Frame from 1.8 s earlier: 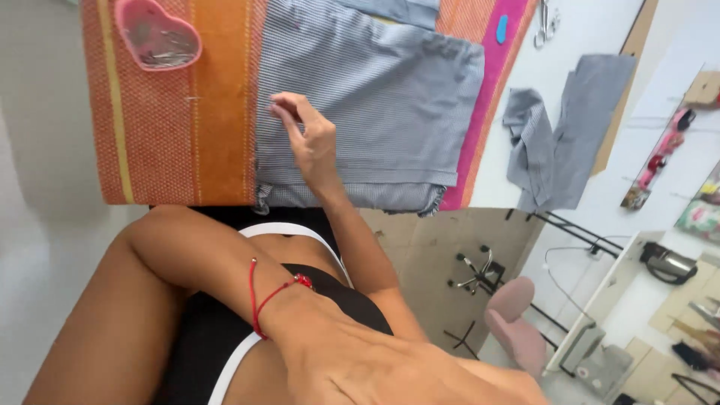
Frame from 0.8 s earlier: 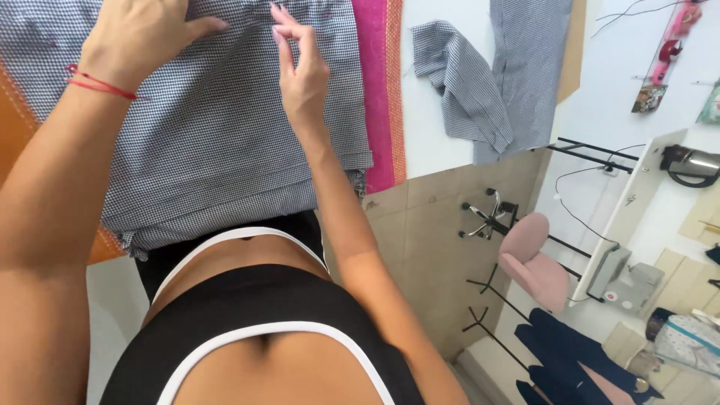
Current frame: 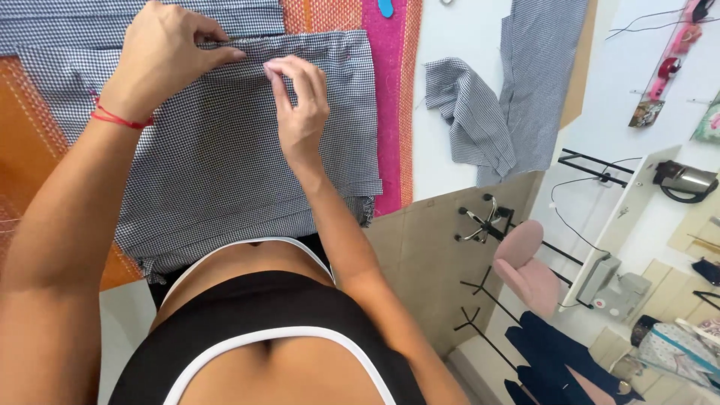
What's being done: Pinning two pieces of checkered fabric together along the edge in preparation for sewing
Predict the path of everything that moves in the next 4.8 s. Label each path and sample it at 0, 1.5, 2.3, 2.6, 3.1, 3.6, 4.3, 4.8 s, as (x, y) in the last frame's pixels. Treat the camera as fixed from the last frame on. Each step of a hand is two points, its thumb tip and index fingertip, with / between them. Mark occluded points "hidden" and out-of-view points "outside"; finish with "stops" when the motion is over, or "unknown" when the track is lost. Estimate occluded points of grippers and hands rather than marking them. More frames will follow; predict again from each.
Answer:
large checkered fabric piece: (231, 141) (241, 143) (243, 143) (243, 142) (235, 139) (247, 158) stops
sewing pin: (264, 66) (249, 68) (246, 64) (248, 60) hidden hidden hidden hidden
left hand: (244, 54)/(220, 41) (250, 44)/(243, 42) (242, 42)/(228, 22) (249, 45)/(233, 28) (233, 63)/(194, 58) (118, 92)/(46, 50) (119, 327)/(111, 329) (109, 328)/(104, 329)
right hand: (267, 72)/(269, 64) (248, 71)/(268, 68) (252, 70)/(275, 82) (256, 68)/(277, 84) (274, 74)/(298, 35) (291, 75)/(315, 45) (40, 226)/(37, 221) (30, 241)/(38, 229)

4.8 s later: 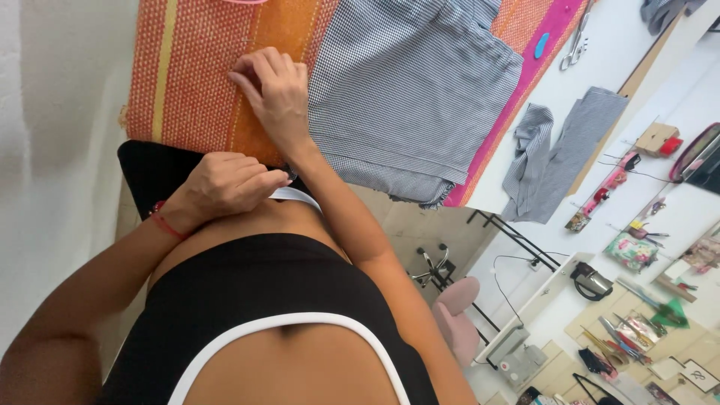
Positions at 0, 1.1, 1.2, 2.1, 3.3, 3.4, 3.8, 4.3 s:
large checkered fabric piece: (403, 99) (403, 99) (403, 99) (403, 99) (369, 81) stops
sewing pin: hidden (238, 82) (238, 82) (235, 78) (458, 65) (456, 45) (445, 21) (445, 21)
left hand: (285, 179)/(277, 179) (241, 82)/(228, 76) (238, 80)/(228, 80) (226, 63)/(220, 73) unknown
right hand: (228, 75)/(241, 69) (241, 91)/(248, 63) (242, 91)/(247, 63) (235, 88)/(244, 72) (457, 71)/(459, 67) (454, 56)/(458, 48) (443, 23)/(458, 27) (441, 24)/(461, 34)

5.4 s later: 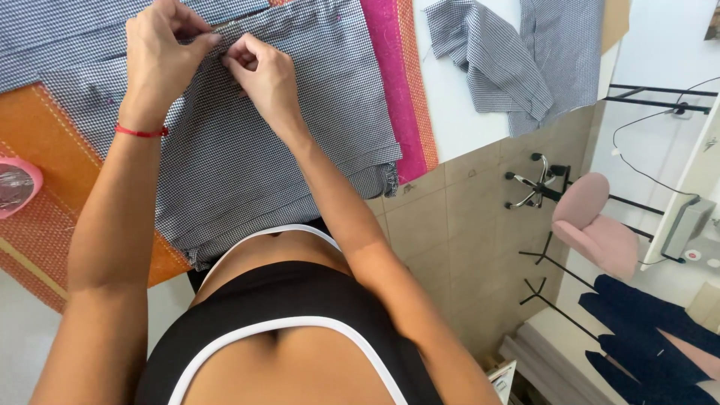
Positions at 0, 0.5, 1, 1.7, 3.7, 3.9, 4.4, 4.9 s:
left hand: (218, 36)/(205, 32) (214, 34)/(198, 18) (215, 33)/(193, 20) (215, 35)/(190, 18) (119, 72)/(82, 68) unknown
right hand: (222, 61)/(227, 65) (225, 60)/(225, 58) (225, 59)/(224, 58) (227, 60)/(225, 55) (291, 54)/(308, 14) (286, 53)/(302, 13) (286, 54)/(301, 14) (274, 59)/(289, 22)

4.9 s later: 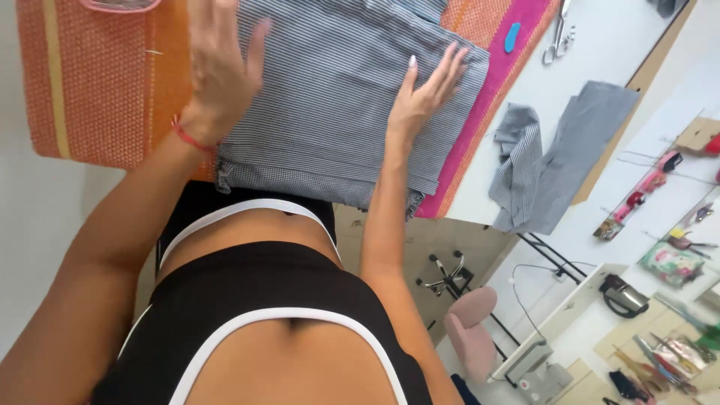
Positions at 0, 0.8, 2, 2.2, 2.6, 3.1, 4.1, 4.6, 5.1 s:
large checkered fabric piece: (343, 101) (343, 101) (338, 96) (340, 96) (341, 98) (341, 95) hidden hidden (339, 79)
sewing pin: hidden (143, 95) outside outside outside outside hidden hidden hidden
right hand: (410, 56)/(447, 41) (145, 99)/(154, 94) outside outside outside outside (232, 76)/(228, 58) (143, 50)/(149, 35) (129, 37)/(143, 32)

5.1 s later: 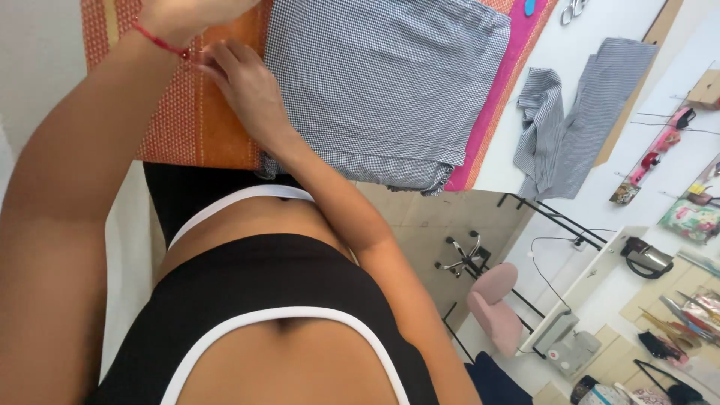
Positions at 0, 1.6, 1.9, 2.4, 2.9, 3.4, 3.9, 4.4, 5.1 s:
large checkered fabric piece: (377, 84) hidden (380, 99) (376, 101) stops
sewing pin: (196, 63) (320, 24) (323, 33) (307, 26) (298, 24) (297, 30) (294, 27) (295, 25) hidden
right hand: (199, 69)/(208, 63) (324, 36)/(326, 33) (325, 39)/(327, 37) (316, 32)/(318, 27) (301, 30)/(301, 30) (298, 34)/(299, 41) (299, 33)/(298, 28) (299, 33)/(299, 30) (297, 47)/(300, 25)

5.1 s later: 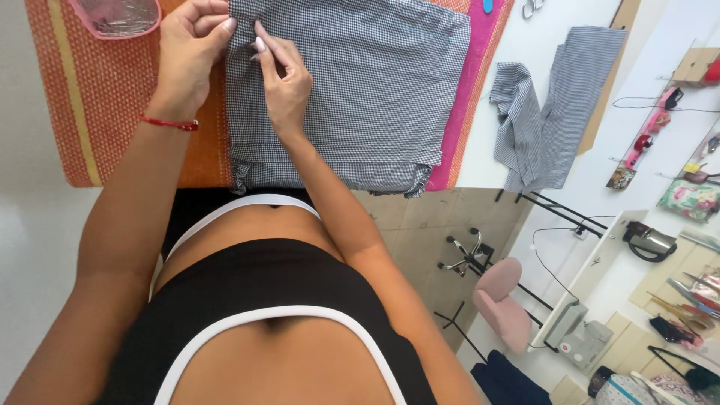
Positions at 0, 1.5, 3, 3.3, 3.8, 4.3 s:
sewing pin: hidden (172, 81) (245, 42) (246, 45) (246, 54) (251, 49)
left hand: (235, 19)/(228, 7) (185, 171)/(188, 161) (243, 46)/(234, 32) (244, 48)/(228, 36) (246, 53)/(225, 38) (248, 51)/(234, 40)
right hand: (258, 46)/(259, 24) (182, 88)/(175, 78) (250, 47)/(246, 38) (253, 50)/(249, 44) (258, 56)/(250, 53) (258, 50)/(253, 46)

